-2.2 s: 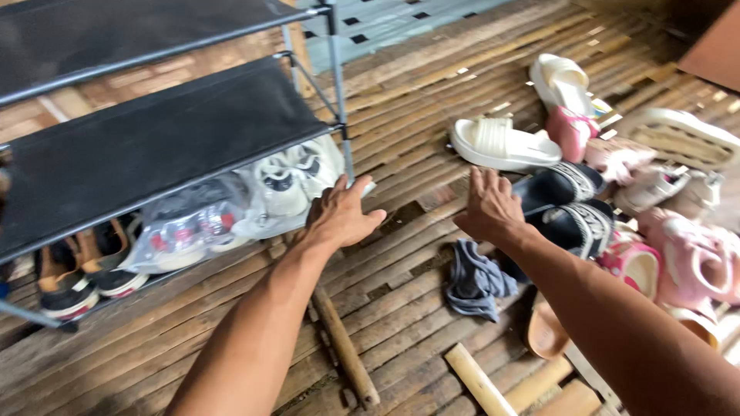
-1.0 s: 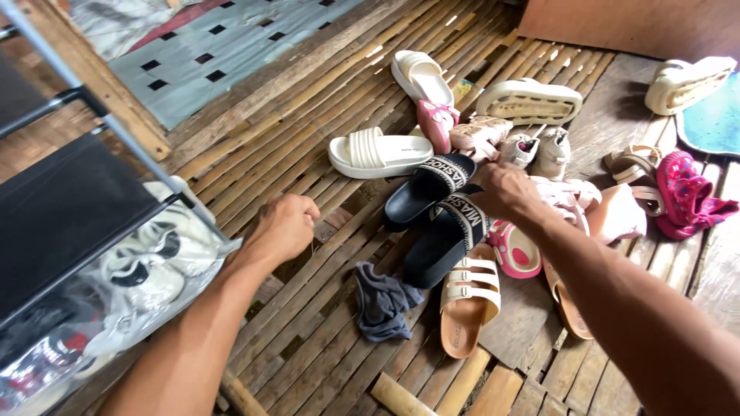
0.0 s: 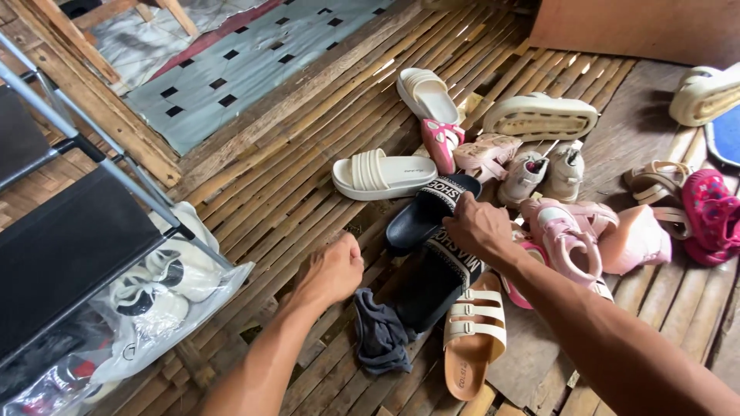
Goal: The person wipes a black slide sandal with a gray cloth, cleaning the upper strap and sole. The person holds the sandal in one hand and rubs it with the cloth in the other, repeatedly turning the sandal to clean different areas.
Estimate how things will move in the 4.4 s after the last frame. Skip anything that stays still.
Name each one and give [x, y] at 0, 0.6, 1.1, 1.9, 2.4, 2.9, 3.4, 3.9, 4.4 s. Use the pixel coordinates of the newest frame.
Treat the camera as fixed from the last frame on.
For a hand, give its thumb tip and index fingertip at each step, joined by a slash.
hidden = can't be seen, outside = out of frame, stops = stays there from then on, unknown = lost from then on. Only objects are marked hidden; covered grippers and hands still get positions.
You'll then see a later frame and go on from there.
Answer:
black slide sandal with lettered strap: [434, 281] [402, 290] [325, 279] [274, 290] [282, 259] [317, 260] [313, 252] [297, 242] [193, 212]
gray cloth: [379, 335] [379, 335] [379, 335] [356, 284] [280, 311] [335, 322] [333, 314] [299, 307] [214, 291]
left hand: [358, 259]/[356, 257] [363, 250]/[414, 264] [318, 253]/[350, 260] [254, 269]/[302, 258] [273, 254]/[315, 246] [298, 247]/[343, 243] [289, 238]/[340, 239] [270, 217]/[328, 220] [181, 178]/[280, 176]
right hand: [446, 220]/[465, 210] [413, 188]/[425, 190] [380, 255]/[386, 252] [357, 263]/[352, 248] [274, 366]/[309, 279] [307, 249]/[338, 254] [303, 247]/[319, 229] [289, 254]/[301, 219] [229, 223]/[236, 156]

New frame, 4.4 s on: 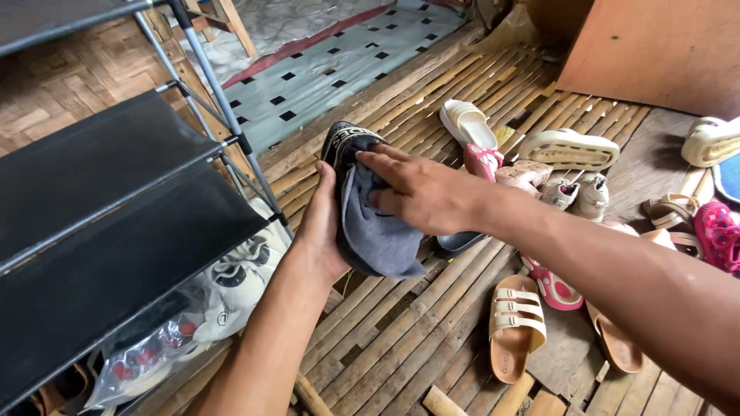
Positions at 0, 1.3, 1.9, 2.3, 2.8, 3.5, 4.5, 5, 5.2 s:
black slide sandal with lettered strap: [356, 179] [348, 216] [357, 247] [363, 247] [326, 237] [391, 271] [384, 253] [373, 253] [379, 256]
gray cloth: [379, 229] [350, 287] [364, 268] [385, 274] [353, 273] [382, 219] [375, 237] [380, 266] [384, 261]
left hand: [319, 163]/[381, 169] [323, 213]/[367, 212] [324, 220]/[367, 218] [331, 220]/[372, 222] [290, 218]/[334, 209] [354, 229]/[395, 226] [344, 225]/[383, 216] [341, 231]/[379, 226] [346, 233]/[385, 226]
right hand: [367, 193]/[363, 149] [365, 244]/[350, 218] [362, 232]/[359, 219] [374, 241]/[354, 214] [386, 261]/[347, 249] [379, 188]/[380, 175] [400, 232]/[382, 210] [387, 245]/[381, 222] [377, 230]/[383, 228]

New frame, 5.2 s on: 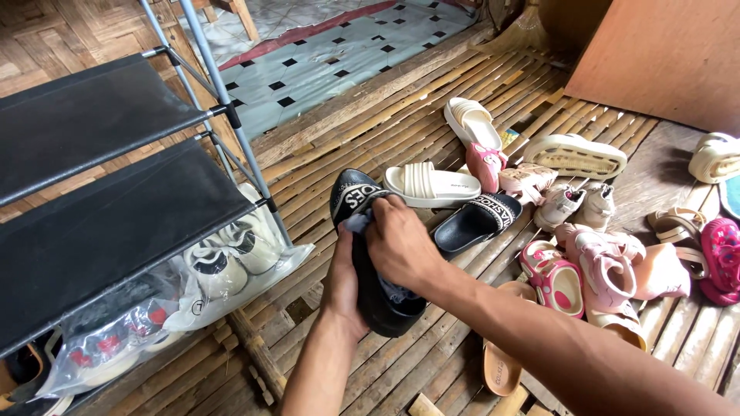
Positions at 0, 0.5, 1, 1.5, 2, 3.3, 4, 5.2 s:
black slide sandal with lettered strap: [372, 252] [347, 239] [337, 238] [363, 245] [380, 249] [343, 210] [354, 200] [389, 271]
gray cloth: [379, 260] [351, 266] [335, 253] [370, 259] [404, 278] [333, 228] [385, 294] [395, 208]
left hand: [340, 225]/[382, 220] [309, 226]/[359, 225] [301, 229]/[339, 223] [329, 220]/[369, 218] [348, 222]/[394, 220] [303, 214]/[349, 204] [320, 214]/[358, 213] [363, 236]/[395, 231]
right hand: [372, 224]/[379, 223] [346, 261]/[345, 225] [340, 278]/[337, 239] [348, 246]/[366, 212] [363, 212]/[375, 208] [297, 273]/[343, 204] [324, 202]/[367, 247] [393, 135]/[408, 121]

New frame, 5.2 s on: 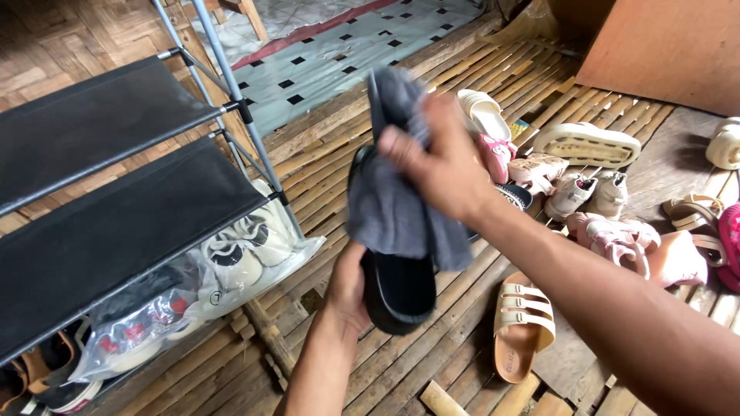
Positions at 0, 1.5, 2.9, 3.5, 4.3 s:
black slide sandal with lettered strap: [395, 260] [387, 236] [402, 245] [414, 230] [382, 211]
gray cloth: [399, 196] [390, 183] [407, 175] [466, 242] [384, 296]
left hand: [369, 226]/[401, 222] [401, 225]/[385, 185] [422, 253]/[412, 201] [416, 263]/[408, 193] [350, 215]/[400, 229]
right hand: [396, 124]/[411, 112] [416, 169]/[407, 130] [421, 192]/[430, 166] [457, 171]/[443, 177] [398, 320]/[375, 303]

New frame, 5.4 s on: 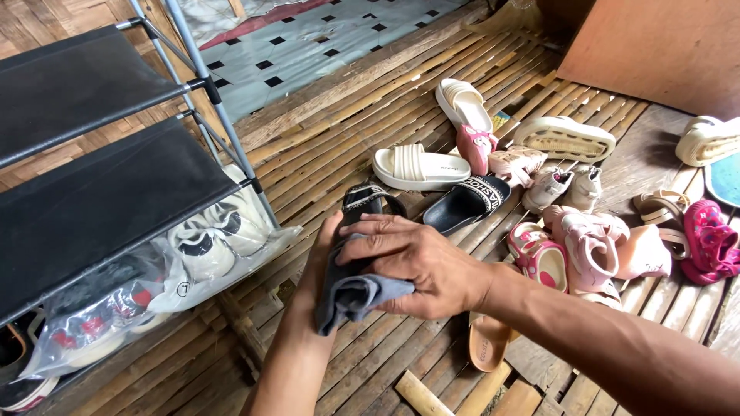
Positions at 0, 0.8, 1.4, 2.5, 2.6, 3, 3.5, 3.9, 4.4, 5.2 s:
black slide sandal with lettered strap: [361, 225] [343, 227] [331, 228] [349, 238] [322, 203] [349, 240] [341, 221] [363, 275] [356, 267] [366, 290]
gray cloth: [358, 291] [349, 276] [378, 258] [358, 203] [347, 243] [351, 246] [342, 288] [374, 208] [370, 224] [396, 245]
left hand: [336, 210]/[380, 218] [359, 218]/[385, 222] [318, 208]/[340, 206] [328, 209]/[354, 195] [328, 208]/[354, 195] [340, 218]/[372, 208] [360, 224]/[388, 221] [371, 235]/[394, 235] [365, 246]/[386, 250] [359, 243]/[372, 245]
right hand: [382, 304]/[363, 291] [368, 301]/[342, 270] [422, 276]/[364, 265] [396, 220]/[368, 185] [385, 254]/[368, 219] [385, 235]/[372, 203] [372, 296]/[366, 255] [402, 194]/[403, 176] [401, 216]/[394, 170] [400, 226]/[392, 195]

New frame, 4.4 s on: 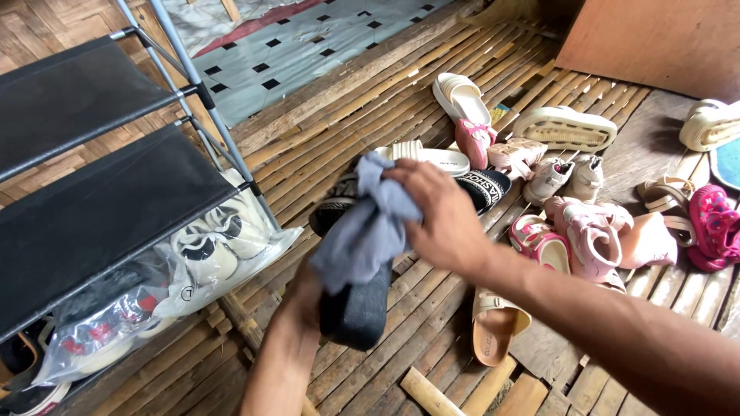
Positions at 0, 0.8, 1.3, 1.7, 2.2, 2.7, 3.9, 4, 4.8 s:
black slide sandal with lettered strap: [354, 272] [365, 294] [382, 304] [384, 297] [387, 253] [387, 235] [332, 208] [326, 226] [355, 233]
gray cloth: [364, 228] [392, 248] [403, 273] [410, 270] [413, 234] [417, 225] [350, 219] [346, 247] [335, 248]
left hand: [362, 250]/[384, 252] [356, 247]/[370, 249] [371, 252]/[372, 241] [368, 252]/[373, 242] [370, 238]/[366, 202] [337, 227]/[335, 223] [303, 208]/[350, 203] [290, 211]/[340, 201] [310, 206]/[360, 201]
right hand: [395, 219]/[386, 173] [396, 228]/[386, 198] [392, 258]/[384, 204] [398, 259]/[392, 205] [399, 206]/[398, 193] [415, 193]/[410, 172] [348, 289]/[336, 246] [343, 315]/[342, 269] [325, 233]/[365, 238]

